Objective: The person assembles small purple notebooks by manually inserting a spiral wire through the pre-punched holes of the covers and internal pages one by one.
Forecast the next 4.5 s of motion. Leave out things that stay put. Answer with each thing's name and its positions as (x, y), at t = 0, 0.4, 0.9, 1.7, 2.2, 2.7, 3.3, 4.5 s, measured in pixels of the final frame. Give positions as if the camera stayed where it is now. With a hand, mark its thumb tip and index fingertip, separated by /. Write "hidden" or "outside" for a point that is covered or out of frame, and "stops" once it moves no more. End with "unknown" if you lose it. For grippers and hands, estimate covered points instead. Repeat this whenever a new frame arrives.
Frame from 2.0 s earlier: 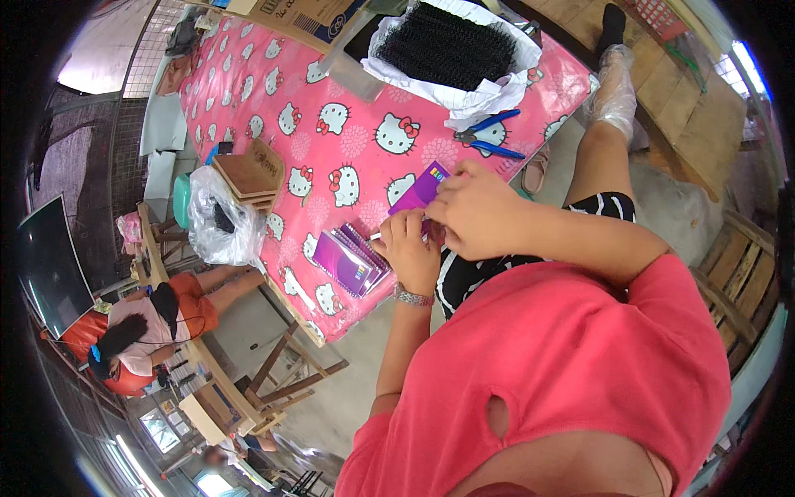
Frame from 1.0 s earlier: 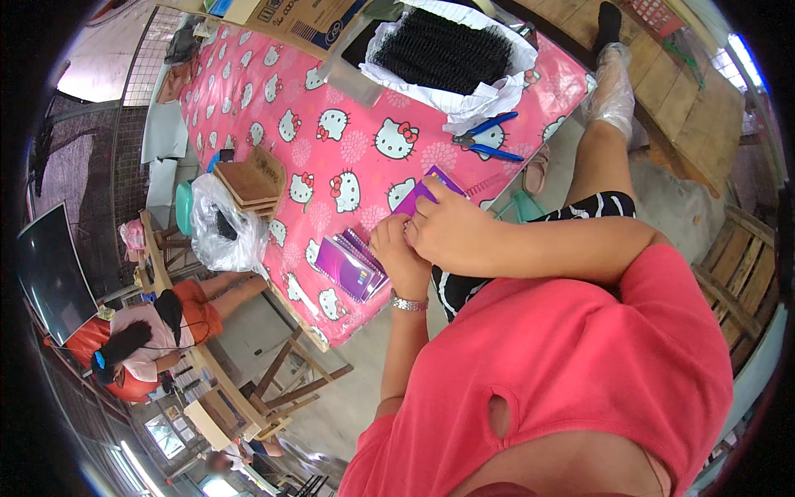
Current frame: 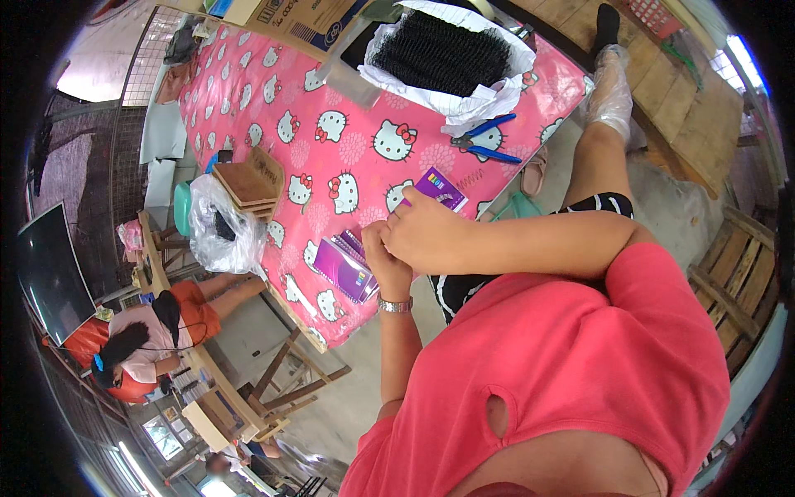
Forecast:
blue-handled cutting pliers: (481, 139) (481, 139) (481, 139) (434, 207) (413, 244) (423, 244) (488, 167) hidden
small purple notebook: (400, 226) (395, 234) (396, 227) (400, 215) (413, 208) (394, 213) (348, 266) (347, 268)
black spiral binding coil: (447, 193) (387, 234) (388, 228) (392, 211) (400, 203) (392, 211) hidden (369, 259)
left hand: (401, 232)/(390, 227) (401, 231)/(387, 226) (397, 228)/(385, 226) (378, 235)/(372, 230) (387, 239)/(380, 233) (377, 244)/(370, 241) (324, 252)/(322, 243) (374, 288)/(384, 286)
right hand: (407, 246)/(399, 234) (409, 244)/(402, 231) (414, 226)/(409, 214) (453, 228)/(459, 216) (433, 260)/(416, 229) (436, 250)/(421, 242) (463, 124)/(460, 111) (404, 260)/(393, 256)

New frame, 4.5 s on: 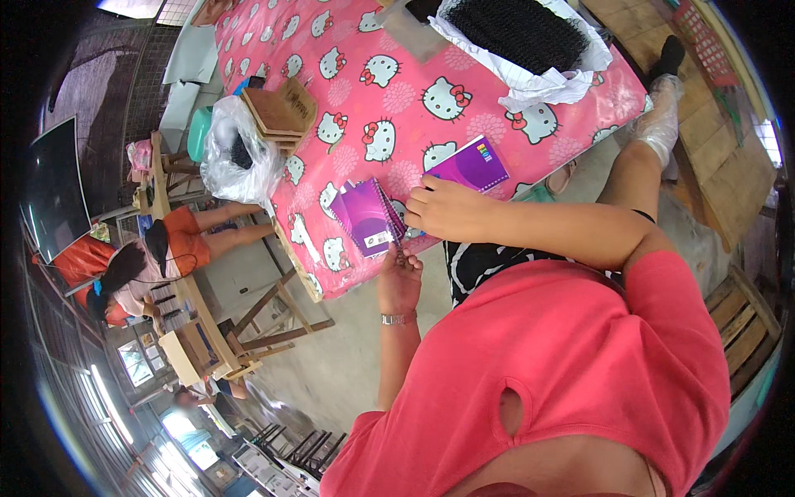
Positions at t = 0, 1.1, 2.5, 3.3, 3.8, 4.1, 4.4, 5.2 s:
blue-handled cutting pliers: hidden (411, 238) (538, 126) (548, 133) stops
small purple notebook: (468, 170) (468, 170) (468, 170) (465, 174) (469, 192) (467, 194) (469, 198) (438, 202)
black spiral binding coil: hidden hidden hidden hidden hidden (498, 6) (519, 10) (483, 211)
left hand: (387, 246)/(398, 246) (379, 249)/(391, 253) (287, 151)/(292, 134) (475, 202)/(478, 180) (456, 185)/(463, 168) (466, 205)/(471, 190) (477, 210)/(463, 176) (466, 199)/(464, 185)
right hand: (427, 223)/(417, 217) (418, 233)/(411, 225) (530, 131)/(533, 120) (506, 22)/(501, 12) (513, 51)/(480, 35) outside outside (489, 221)/(479, 179)

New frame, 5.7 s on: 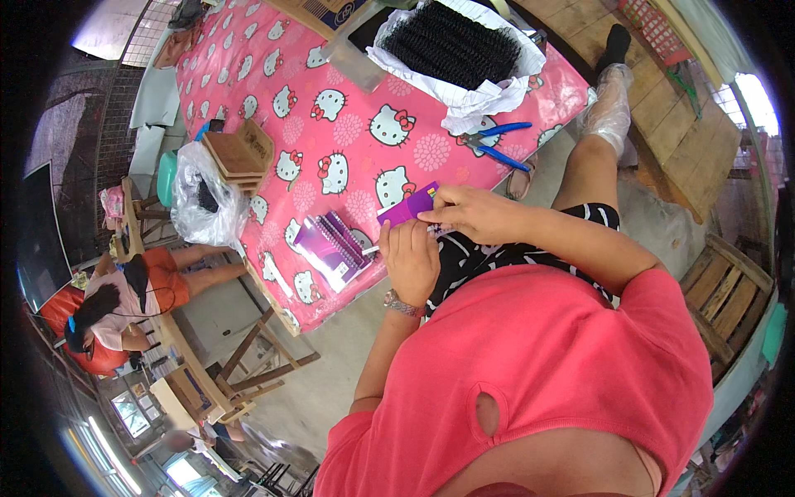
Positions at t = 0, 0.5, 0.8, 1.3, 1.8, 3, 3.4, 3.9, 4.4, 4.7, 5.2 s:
black spiral binding coil: (440, 227) (441, 224) (443, 224) (445, 223) (441, 220) (475, 188) (469, 184) (467, 189) (439, 208) (422, 220) hidden
left hand: (429, 234)/(424, 223) (427, 229)/(425, 219) (431, 227)/(424, 213) (433, 229)/(429, 216) (433, 229)/(425, 217) (420, 231)/(408, 220) (419, 228)/(408, 219) (421, 224)/(409, 219) (416, 224)/(406, 215) (421, 229)/(410, 216) (420, 233)/(407, 218)
right hand: (449, 230)/(422, 217) (446, 224)/(440, 219) (452, 228)/(439, 217) (455, 226)/(444, 205) (449, 222)/(436, 204) (438, 232)/(432, 222) (433, 221)/(424, 214) (432, 220)/(423, 213) (431, 217)/(427, 211) (442, 229)/(441, 216) (436, 230)/(427, 221)

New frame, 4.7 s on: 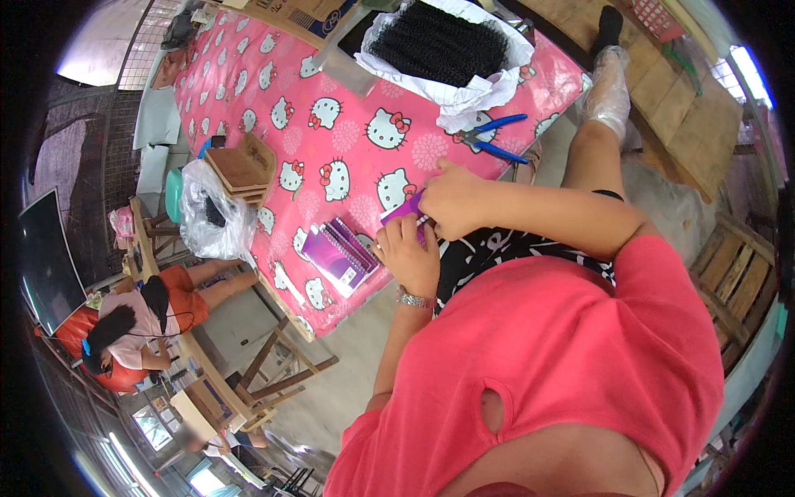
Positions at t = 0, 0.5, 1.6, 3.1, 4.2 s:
blue-handled cutting pliers: (488, 135) (488, 135) (488, 135) (488, 135) (423, 226)
small purple notebook: (414, 227) (413, 229) (401, 229) (402, 224) (410, 195)
black spiral binding coil: (426, 220) hidden (408, 225) (392, 229) (400, 191)
left hand: (426, 228)/(414, 216) (425, 232)/(411, 219) (402, 236)/(398, 221) (402, 229)/(392, 223) (393, 225)/(385, 220)
right hand: (446, 227)/(445, 215) (439, 230)/(431, 221) (424, 217)/(416, 212) (408, 217)/(401, 211) (431, 232)/(418, 203)

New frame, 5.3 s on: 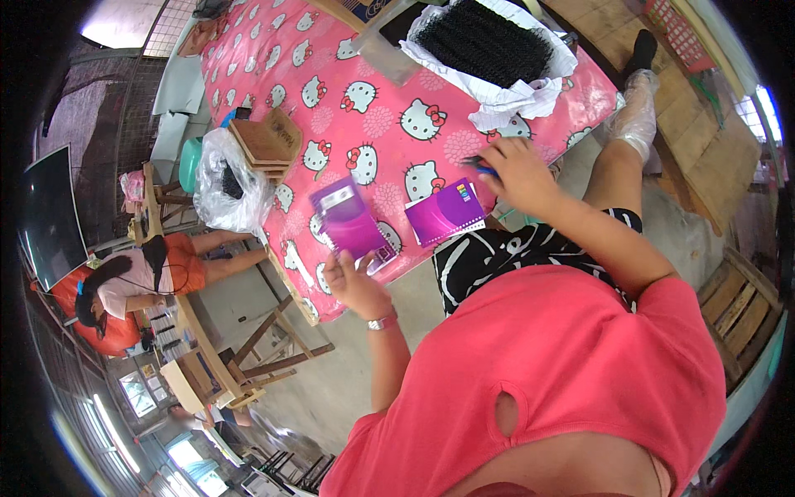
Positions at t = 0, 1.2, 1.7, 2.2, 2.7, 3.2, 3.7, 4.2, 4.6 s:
blue-handled cutting pliers: (486, 169) (504, 154) stops
small purple notebook: (347, 219) (353, 245) stops
black spiral binding coil: hidden hidden (512, 200) (482, 205) (472, 209) (474, 208) (470, 209) (454, 210) (452, 209)
left hand: (344, 252)/(339, 249) (451, 219)/(454, 202) (455, 207)/(448, 198) (461, 219)/(458, 206) (466, 217)/(463, 203) (470, 218)/(463, 204) (467, 217)/(458, 204) (445, 220)/(438, 206) (443, 222)/(438, 206)
right hand: (484, 181)/(482, 159) (463, 26)/(456, 13) (491, 217)/(473, 194) (493, 202)/(476, 190) (498, 215)/(475, 207) (482, 215)/(473, 198) (474, 214)/(469, 196) (475, 220)/(466, 204) (463, 227)/(458, 209)

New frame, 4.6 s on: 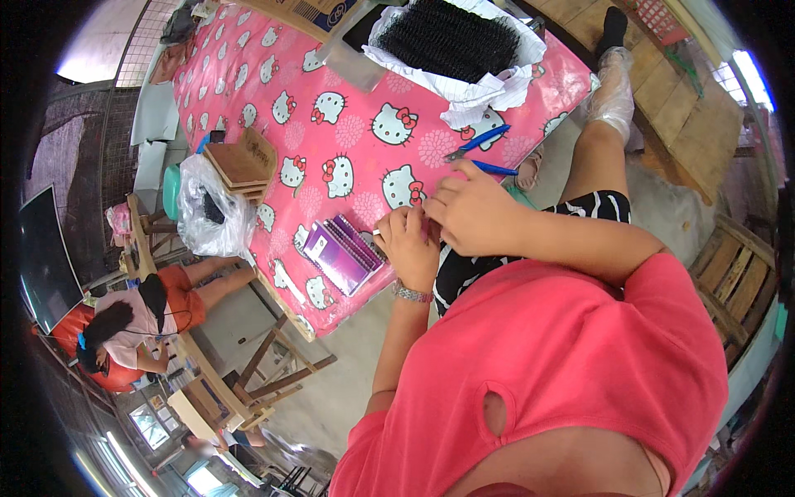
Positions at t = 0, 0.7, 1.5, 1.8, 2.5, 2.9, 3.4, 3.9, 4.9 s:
small purple notebook: (416, 220) (422, 215) (420, 217) (421, 216) (410, 212) (405, 215) (404, 224) (405, 217) (402, 201)
black spiral binding coil: (433, 212) (430, 211) (426, 213) (424, 213) (411, 211) (401, 216) (400, 218) (398, 220) (394, 201)
left hand: (426, 226)/(419, 210) (426, 221)/(419, 205) (431, 223)/(419, 204) (431, 220)/(419, 205) (409, 222)/(403, 206) (404, 221)/(400, 208) (405, 218)/(399, 210) (404, 216)/(396, 211) (376, 225)/(369, 219)
right hand: (445, 229)/(438, 212) (442, 213)/(437, 208) (447, 215)/(445, 208) (444, 214)/(444, 207) (426, 209)/(427, 198) (425, 211)/(420, 203) (416, 221)/(415, 214) (416, 213)/(416, 207) (464, 180)/(463, 156)

